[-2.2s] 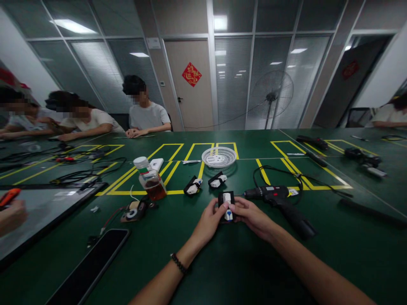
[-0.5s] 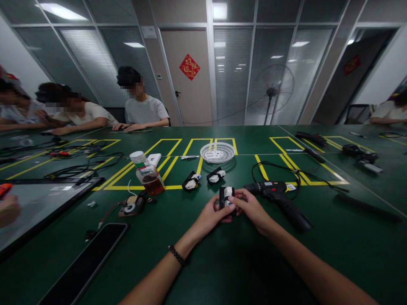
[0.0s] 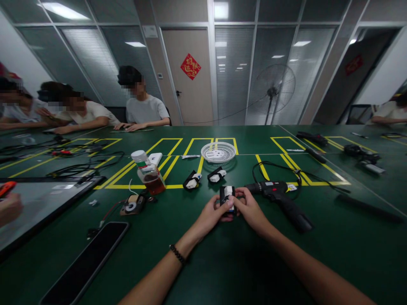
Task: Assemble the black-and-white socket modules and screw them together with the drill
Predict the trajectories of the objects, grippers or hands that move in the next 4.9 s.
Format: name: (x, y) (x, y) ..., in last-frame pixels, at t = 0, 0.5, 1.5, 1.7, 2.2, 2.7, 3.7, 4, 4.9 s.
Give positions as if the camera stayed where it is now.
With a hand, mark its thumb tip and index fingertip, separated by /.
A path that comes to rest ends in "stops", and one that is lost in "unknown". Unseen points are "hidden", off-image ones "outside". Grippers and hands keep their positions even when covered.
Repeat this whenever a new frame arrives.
left hand: (230, 201)/(229, 198) (224, 196)/(226, 198) (225, 198)/(227, 198) (229, 203)/(227, 197) (228, 202)/(225, 195) (230, 204)/(222, 193) (230, 208)/(223, 194) stops
right hand: (233, 197)/(234, 191) (232, 199)/(236, 198) (235, 198)/(230, 199) (235, 199)/(231, 200) (235, 200)/(232, 201) (232, 204)/(230, 205) (235, 206)/(232, 208) (235, 206)/(234, 209) (232, 208)/(235, 206)

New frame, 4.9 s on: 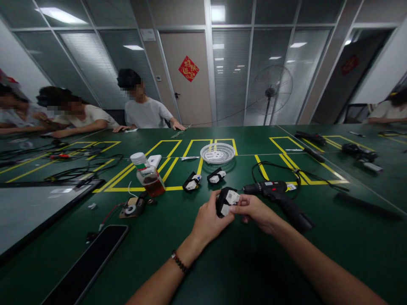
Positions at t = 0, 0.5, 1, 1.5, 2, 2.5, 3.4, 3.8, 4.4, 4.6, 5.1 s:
black-and-white socket module: (228, 203) (227, 200) (228, 200) (229, 201) (229, 202) (228, 201) (240, 171) (238, 171) (243, 173) stops
black-and-white socket module: (216, 177) (216, 177) (216, 177) (216, 177) (216, 177) (216, 177) (220, 172) (220, 172) (219, 181) (225, 194) (233, 202)
left hand: (232, 211)/(225, 193) (231, 203)/(227, 197) (230, 201)/(229, 198) (226, 198)/(231, 199) (228, 198)/(231, 201) (226, 197)/(230, 198) (226, 172)/(216, 165) (225, 175)/(219, 173) (221, 174)/(222, 175) (226, 188)/(230, 189) (233, 197)/(237, 197)
right hand: (232, 209)/(235, 206) (233, 201)/(235, 203) (232, 198)/(232, 197) (233, 198)/(231, 197) (234, 198)/(232, 197) (234, 196)/(231, 193) (239, 171)/(243, 162) (238, 174)/(240, 166) (250, 168)/(249, 158) (244, 189)/(241, 183) (239, 200)/(235, 190)

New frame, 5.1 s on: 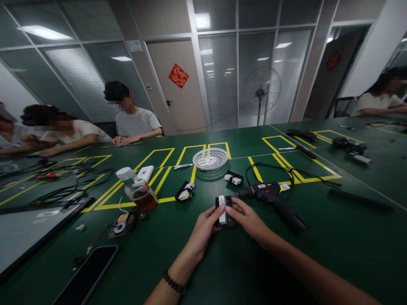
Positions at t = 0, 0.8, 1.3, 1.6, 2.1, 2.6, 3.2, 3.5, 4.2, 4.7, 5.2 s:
black-and-white socket module: (225, 211) (229, 213) (229, 212) (231, 209) (228, 210) (228, 211) (203, 201) stops
black cordless drill: (270, 192) (270, 192) (270, 192) (270, 192) (270, 192) (270, 192) (268, 194) (270, 194) (273, 183) (269, 196) (270, 197)
left hand: (224, 206)/(229, 205) (224, 209)/(230, 207) (225, 208)/(228, 204) (224, 207)/(229, 202) (226, 209)/(233, 210) (227, 211)/(231, 208) (202, 200)/(209, 200) (202, 201)/(209, 202) (204, 200)/(206, 196) (204, 200)/(203, 197) (207, 201)/(204, 197)
right hand: (230, 209)/(226, 198) (232, 208)/(230, 202) (232, 207)/(229, 201) (234, 205)/(232, 200) (233, 206)/(231, 199) (232, 211)/(230, 199) (266, 197)/(279, 200) (272, 206)/(277, 199) (278, 198)/(268, 192) (268, 206)/(263, 207) (267, 208)/(262, 204)

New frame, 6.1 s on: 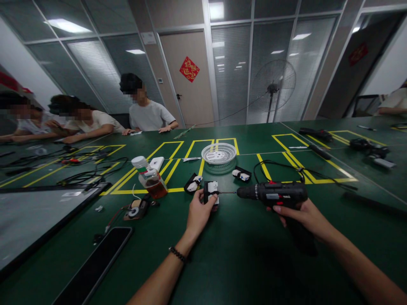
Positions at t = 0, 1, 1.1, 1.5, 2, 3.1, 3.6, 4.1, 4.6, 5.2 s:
right hand: (277, 209)/(271, 198) (276, 215)/(270, 204) (275, 215)/(270, 204) (275, 213)/(271, 205) (275, 212)/(271, 205) (274, 209)/(272, 214) (274, 210)/(271, 213) stops

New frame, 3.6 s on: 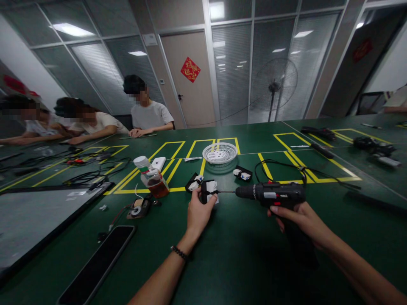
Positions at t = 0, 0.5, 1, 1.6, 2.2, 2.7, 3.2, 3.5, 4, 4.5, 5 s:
black cordless drill: (281, 197) (281, 196) (281, 196) (282, 197) (281, 197) (281, 198) (279, 197) (276, 197) (280, 200) (281, 209) (282, 201)
left hand: (215, 195)/(206, 188) (215, 195)/(206, 188) (214, 192)/(210, 190) (215, 192)/(212, 190) (216, 193)/(212, 190) (215, 194)/(206, 188) (213, 194)/(201, 185) (212, 193)/(199, 184) (213, 193)/(203, 187) stops
right hand: (275, 209)/(272, 212) (275, 208)/(270, 209) (275, 207)/(270, 210) (275, 209)/(269, 211) (273, 211)/(268, 211) (274, 211)/(269, 212) (273, 208)/(267, 214) (273, 205)/(265, 213) (272, 214)/(267, 213) (276, 223)/(271, 199) (274, 215)/(268, 211)

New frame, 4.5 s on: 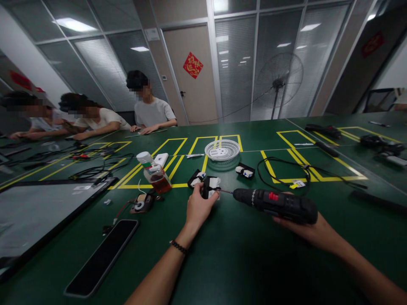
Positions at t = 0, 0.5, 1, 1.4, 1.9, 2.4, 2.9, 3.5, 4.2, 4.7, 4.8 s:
black cordless drill: (285, 207) (286, 199) stops
right hand: (280, 220)/(275, 197) (278, 213)/(271, 209) (277, 209)/(269, 210) (277, 208)/(271, 215) stops

